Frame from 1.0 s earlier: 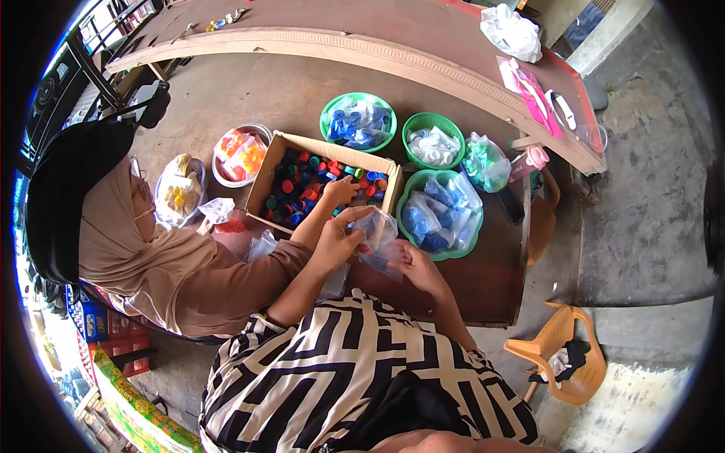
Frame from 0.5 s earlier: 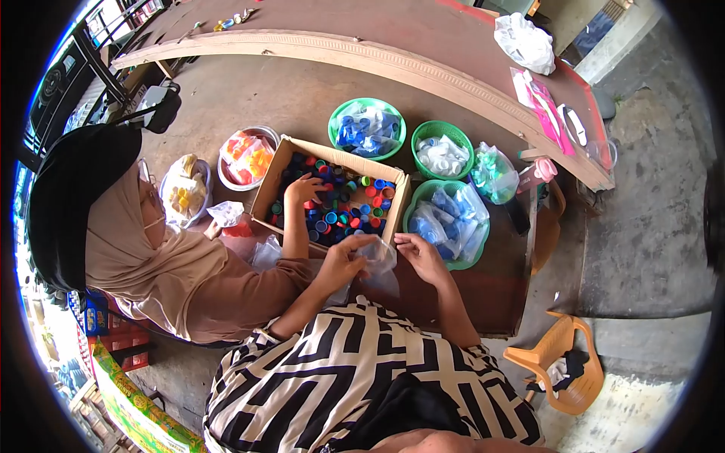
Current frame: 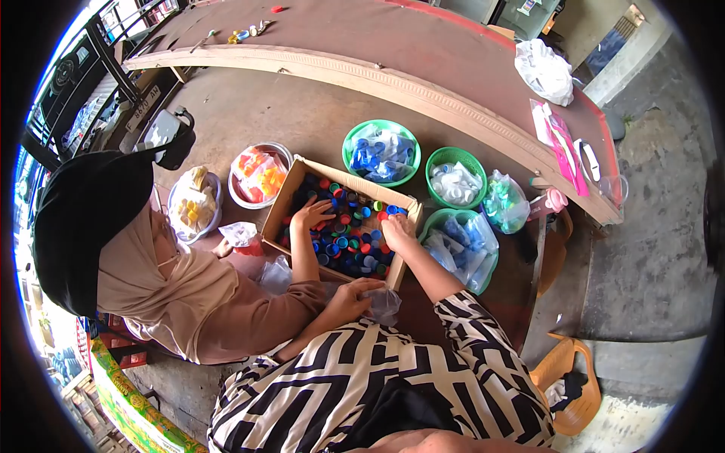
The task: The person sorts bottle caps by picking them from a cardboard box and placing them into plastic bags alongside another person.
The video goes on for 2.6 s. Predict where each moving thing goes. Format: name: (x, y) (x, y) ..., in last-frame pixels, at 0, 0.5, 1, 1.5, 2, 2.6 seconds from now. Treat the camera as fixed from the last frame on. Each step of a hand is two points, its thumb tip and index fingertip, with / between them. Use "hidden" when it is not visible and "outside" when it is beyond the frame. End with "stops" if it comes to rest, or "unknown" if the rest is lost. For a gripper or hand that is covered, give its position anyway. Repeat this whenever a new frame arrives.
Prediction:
right hand: (387, 224)/(387, 227) (386, 221)/(387, 219) (387, 225)/(390, 227) (374, 229)/(382, 223) (376, 251)/(379, 235) (387, 241)/(386, 239)

